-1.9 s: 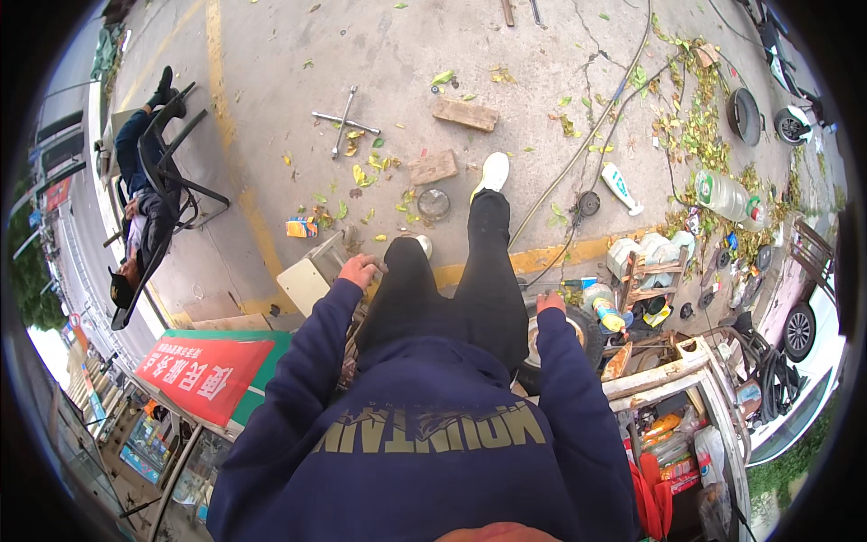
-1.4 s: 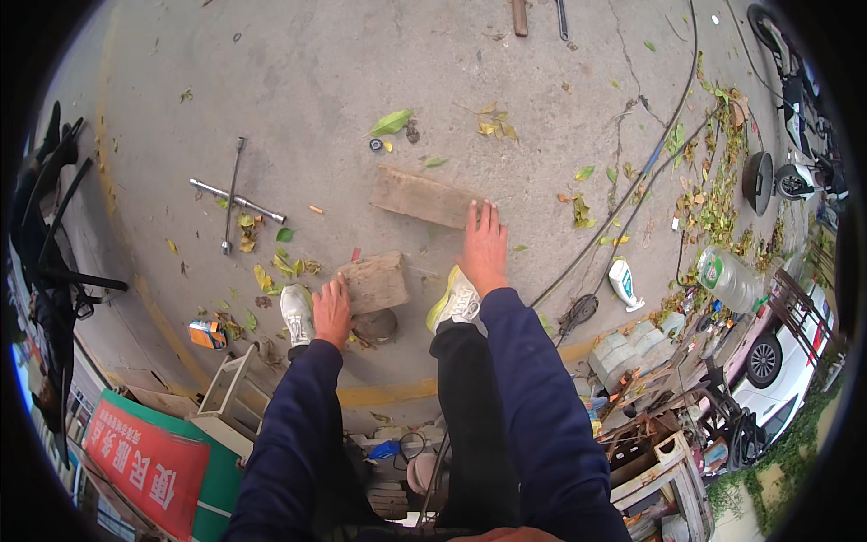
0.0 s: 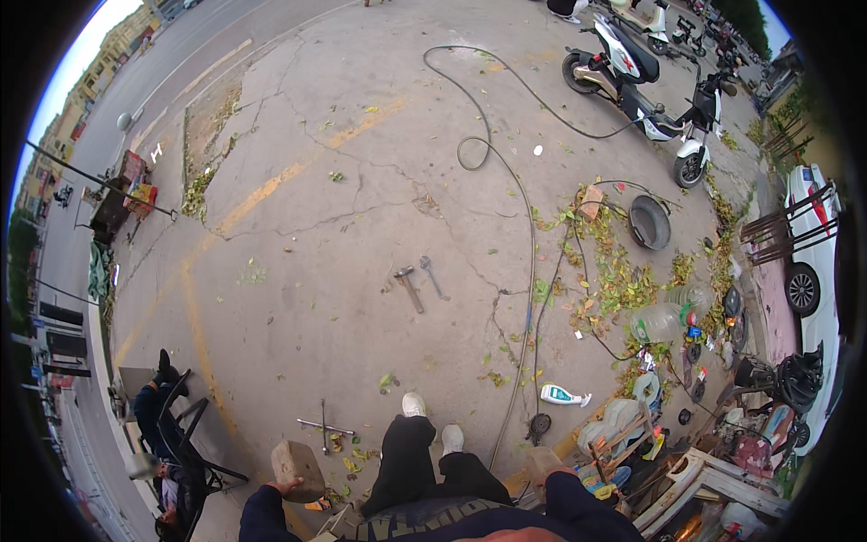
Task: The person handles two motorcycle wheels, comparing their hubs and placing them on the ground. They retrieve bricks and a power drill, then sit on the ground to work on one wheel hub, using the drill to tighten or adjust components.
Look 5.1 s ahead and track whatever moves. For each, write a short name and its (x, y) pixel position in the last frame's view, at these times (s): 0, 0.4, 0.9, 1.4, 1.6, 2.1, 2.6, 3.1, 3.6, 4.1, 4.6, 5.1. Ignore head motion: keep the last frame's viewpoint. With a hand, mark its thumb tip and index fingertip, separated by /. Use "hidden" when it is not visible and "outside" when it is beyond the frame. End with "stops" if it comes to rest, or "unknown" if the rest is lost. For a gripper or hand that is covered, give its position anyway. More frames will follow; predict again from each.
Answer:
short wide brick-like block: (298, 470) (331, 398) (332, 225) (342, 135) (337, 108) (344, 48) (367, 18) outside outside outside outside outside
long brick-like block: (543, 465) (540, 343) (514, 182) (477, 66) (461, 60) (447, 23) (447, 1) outside outside outside outside hidden
left hand: (303, 480)/(286, 486) (337, 399)/(328, 412) (332, 244)/(324, 264) (348, 145)/(338, 162) (340, 120)/(330, 135) (350, 53)/(341, 64) (370, 21)/(361, 29) outside/(379, 0) outside outside outside outside
right hand: (535, 478)/(557, 466) (539, 382)/(565, 371) (511, 225)/(536, 220) (485, 104)/(512, 101) (463, 90)/(485, 93) (441, 43)/(444, 45) (446, 14)/(465, 16) (450, 1)/(465, 6) outside outside outside outside

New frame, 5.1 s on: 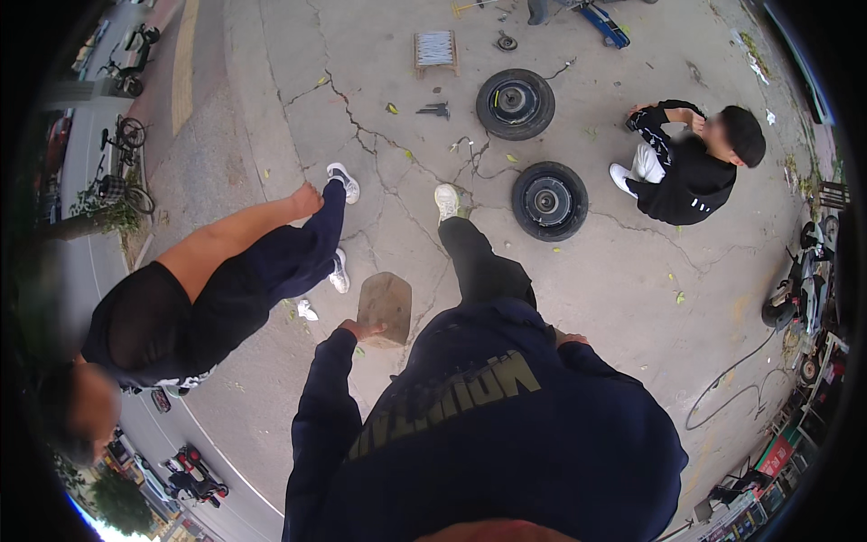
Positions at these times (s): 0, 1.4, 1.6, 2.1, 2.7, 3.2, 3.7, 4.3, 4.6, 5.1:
short wide brick-like block: (385, 309) (408, 73) (431, 82) stops
long brick-like block: hidden (412, 142) (431, 150) stops
wooden folding stool with woven seat: (435, 50) (435, 50) (435, 50) (435, 50) (428, 18) (348, 109) (369, 108) stops
hex key set: (433, 110) (433, 110) (433, 110) (433, 110) (433, 110) (433, 110) (433, 110) (435, 114) (452, 101) (452, 56)
left hand: (388, 325)/(357, 329) (396, 77)/(385, 67) (411, 89)/(410, 74) (413, 89)/(416, 74) (415, 20)/(410, 23) (325, 112)/(320, 116) (395, 95)/(395, 96) (437, 115)/(443, 110) (451, 97)/(451, 93) (444, 37)/(445, 30)
right hand: (553, 355)/(576, 337) (401, 141)/(406, 167) (408, 140)/(412, 164) (414, 102)/(418, 119) (430, 35)/(438, 41) (348, 129)/(352, 132) (382, 109)/(383, 117) (513, 180)/(518, 199) (546, 221)/(548, 226) (538, 214)/(542, 223)

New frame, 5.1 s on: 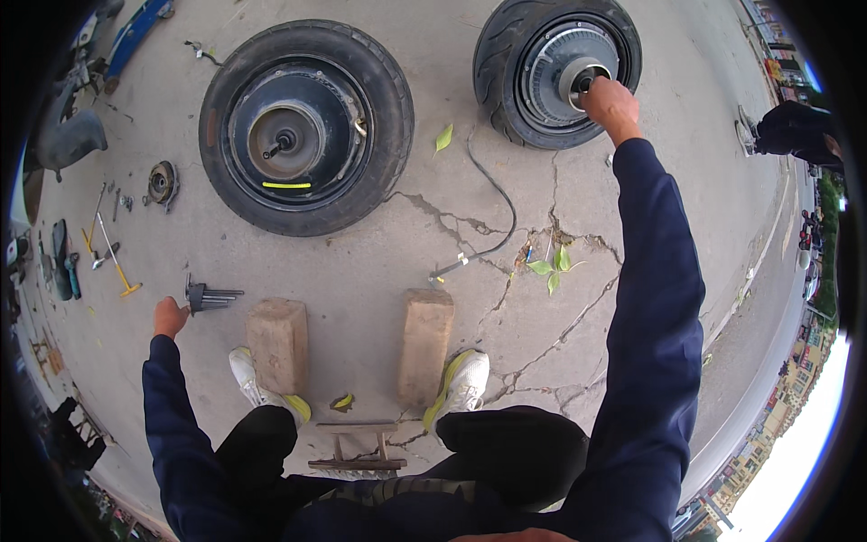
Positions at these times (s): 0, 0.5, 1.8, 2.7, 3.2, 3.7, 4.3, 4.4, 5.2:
hub motor wheel with wide treaded tire: (558, 70) (568, 244) (359, 354) (339, 378) (345, 368) stops
screwdriver bit with yellow band: hidden hidden hidden hidden hidden hidden (85, 245) (85, 245) (93, 291)
left hand: (184, 306)/(172, 306) (570, 267)/(522, 215) (305, 410)/(295, 384) (325, 495)/(328, 467) (107, 479)/(115, 459) (104, 311)/(108, 309) (99, 247)/(106, 253) (98, 237)/(105, 242) (103, 289)/(111, 289)
right hand: (584, 98)/(595, 95) (589, 281)/(597, 282) (369, 410)/(381, 405) (435, 365)/(443, 338) (280, 325)/(292, 296) (223, 329)/(213, 299) (196, 321)/(168, 297) stops

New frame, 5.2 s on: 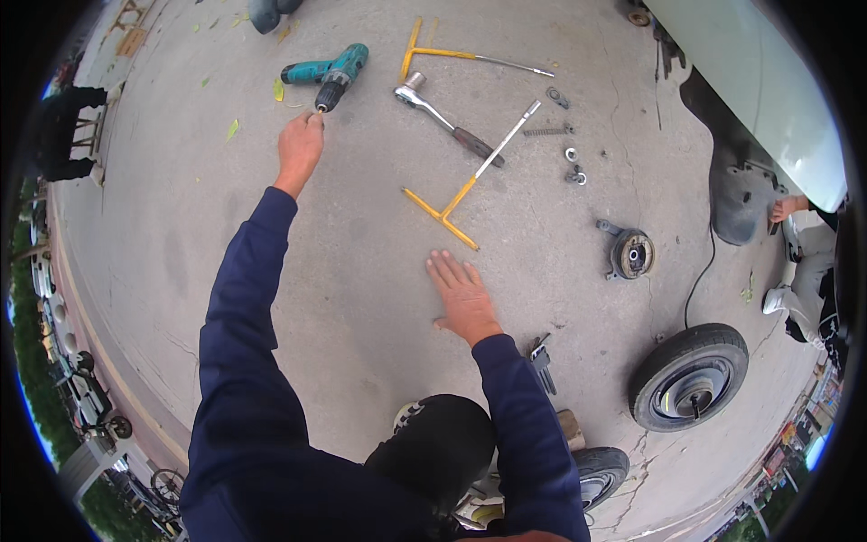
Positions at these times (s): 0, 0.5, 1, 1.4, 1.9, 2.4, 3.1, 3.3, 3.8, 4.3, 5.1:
teal cordless drill: (332, 70) (412, 410) outside outside outside (483, 538) (470, 531) (468, 533) (480, 525) (472, 522) outside
screwdriver bit with yellow band: (316, 114) (442, 488) (670, 519) outside outside hidden hidden hidden hidden hidden hidden
left hand: (314, 115)/(316, 125) (388, 453)/(353, 460) (485, 365)/(492, 358) (541, 443)/(536, 410) outside (488, 535)/(491, 530) (483, 510)/(481, 502) (481, 519)/(485, 515) (492, 517)/(495, 516) (490, 514)/(489, 512) (500, 528)/(504, 523)
right hand: (439, 321)/(429, 261) (434, 441)/(469, 410) (617, 524)/(633, 512) (602, 537)/(616, 525) outside outside (504, 513)/(507, 513) (488, 535)/(490, 524) (490, 530)/(497, 518) (501, 519)/(505, 519) outside/(520, 540)

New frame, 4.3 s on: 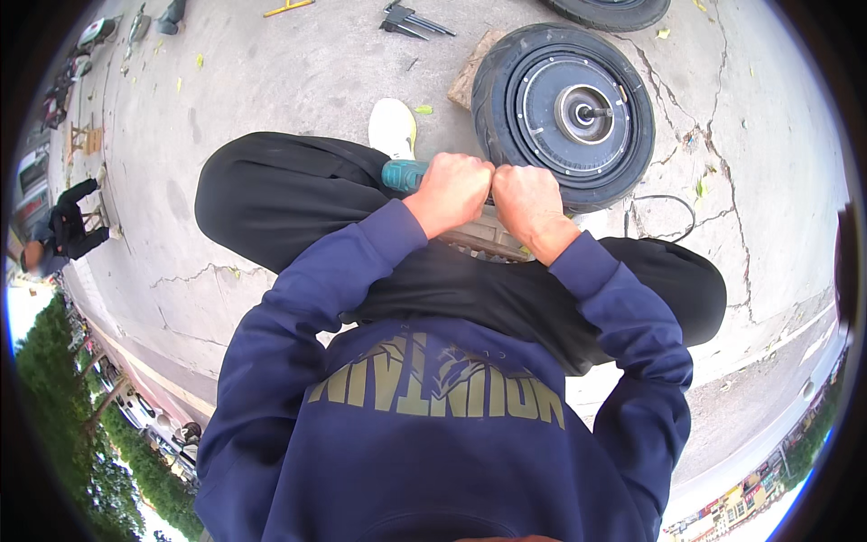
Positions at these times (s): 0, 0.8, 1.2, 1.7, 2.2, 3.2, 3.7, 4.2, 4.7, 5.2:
teal cordless drill: (420, 176) (449, 188) (447, 182) (443, 194) (435, 193) (521, 199) (519, 311) (541, 299) (515, 284) (508, 278)
screwdriver bit with yellow band: hidden hidden hidden (437, 45) (392, 46) stops
short dark hex bit: (412, 64) (412, 64) (412, 64) (412, 64) (439, 75) (577, 155) (554, 250) (572, 250) (548, 243) (532, 242)
left hand: (476, 196)/(470, 189) (493, 197)/(487, 179) (490, 189)/(483, 172) (486, 194)/(474, 175) (472, 185)/(461, 173) (545, 233)/(529, 175) (543, 337)/(546, 249) (569, 285)/(564, 254) (535, 245)/(539, 224) (503, 260)/(520, 208)
right hand: (502, 203)/(505, 198) (495, 196)/(510, 172) (520, 182)/(530, 148) (462, 48)/(469, 57) (428, 65)/(423, 65) (604, 135)/(585, 120) (589, 252)/(571, 233) (602, 252)/(583, 240) (575, 242)/(557, 231) (558, 236)/(540, 227)

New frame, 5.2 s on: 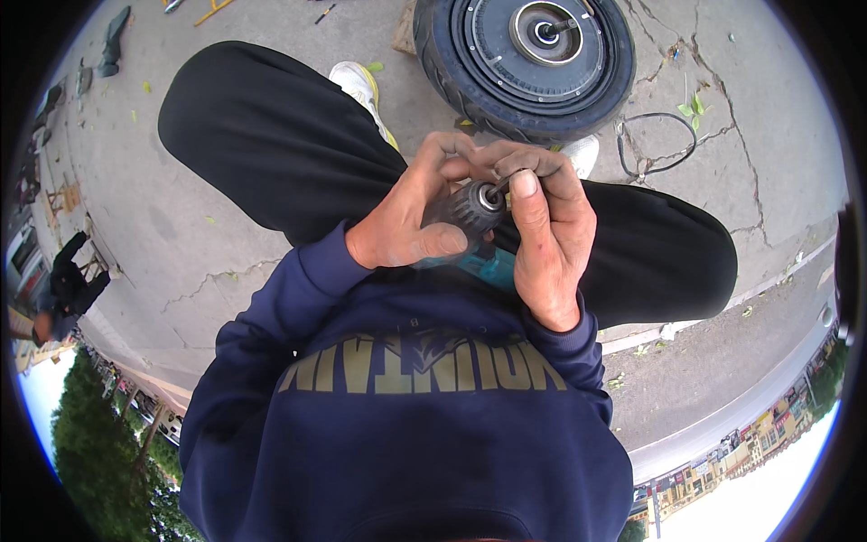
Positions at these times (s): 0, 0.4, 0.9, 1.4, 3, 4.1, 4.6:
short dark hex bit: (500, 187) (497, 190) (494, 202) (492, 207) (493, 211) (489, 201) (491, 202)
left hand: (456, 219)/(479, 149) (450, 203)/(472, 154) (452, 204)/(496, 174) (459, 225)/(496, 179) (443, 224)/(486, 160) (446, 202)/(470, 163) (447, 206)/(478, 166)
right hand: (525, 175)/(502, 169) (522, 181)/(497, 174) (520, 186)/(499, 181) (514, 200)/(492, 195) (514, 205)/(490, 199) (510, 200)/(489, 194) (510, 194)/(490, 191)

